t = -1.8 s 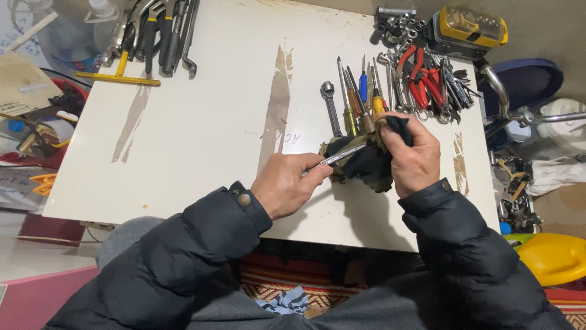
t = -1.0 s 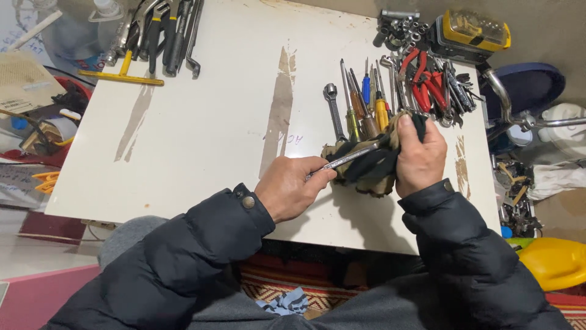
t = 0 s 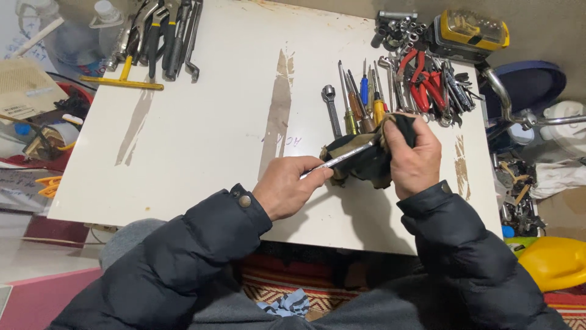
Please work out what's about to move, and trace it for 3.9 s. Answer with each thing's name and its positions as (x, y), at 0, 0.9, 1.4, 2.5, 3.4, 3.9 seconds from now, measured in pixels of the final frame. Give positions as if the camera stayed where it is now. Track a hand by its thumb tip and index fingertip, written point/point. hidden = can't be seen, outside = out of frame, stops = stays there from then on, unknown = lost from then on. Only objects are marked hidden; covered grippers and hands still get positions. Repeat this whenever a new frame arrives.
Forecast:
metal offset ring wrench: (341, 159) (353, 157) (347, 160) (345, 165) (348, 163) (350, 171)
khaki and black cloth: (367, 156) (389, 143) (378, 153) (382, 157) (379, 139) (375, 158)
left hand: (325, 169)/(327, 174) (340, 166)/(348, 171) (330, 167)/(338, 175) (328, 175)/(335, 173) (330, 173)/(338, 169) (334, 179)/(343, 172)
right hand: (389, 120)/(392, 118) (421, 112)/(418, 104) (393, 133)/(404, 118) (397, 133)/(402, 113) (409, 109)/(398, 99) (404, 118)/(382, 116)

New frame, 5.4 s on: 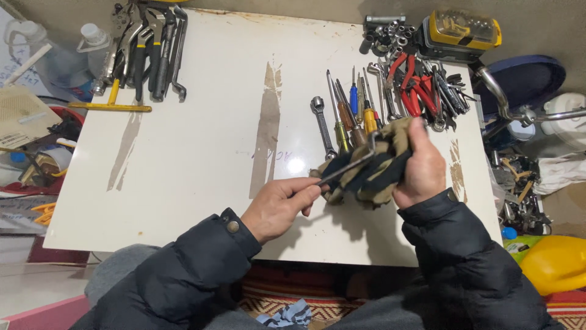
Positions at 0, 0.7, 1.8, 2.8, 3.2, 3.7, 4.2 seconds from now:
khaki and black cloth: (370, 165) (362, 172) (365, 174) (364, 172) (364, 173) (364, 174) (366, 178)
right hand: (419, 114)/(383, 121) (387, 125)/(374, 135) (376, 145)/(378, 140) (380, 142)/(386, 132) (380, 139)/(390, 129) (382, 139)/(392, 132) (383, 145)/(390, 139)

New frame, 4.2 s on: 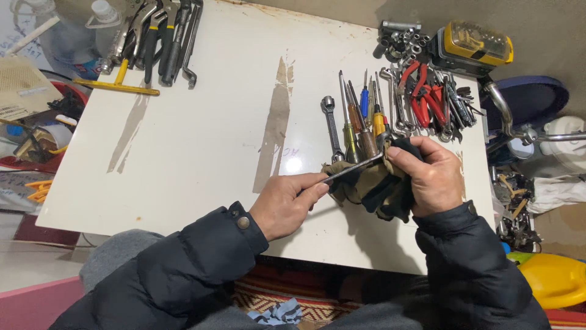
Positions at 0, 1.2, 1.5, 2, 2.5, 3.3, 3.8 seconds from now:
khaki and black cloth: (375, 182) (363, 171) (369, 175) (371, 177) (362, 178) (365, 170) (352, 172)
left hand: (322, 186)/(330, 177) (323, 189)/(330, 183) (324, 189)/(332, 183) (325, 191)/(333, 185) (324, 193)/(329, 186) (322, 185)/(329, 185) (325, 194)/(330, 194)
right hand: (395, 151)/(403, 145) (380, 139)/(377, 137) (399, 132)/(389, 137) (395, 132)/(385, 141) (373, 142)/(369, 145) (394, 132)/(384, 139) (364, 152)/(369, 135)

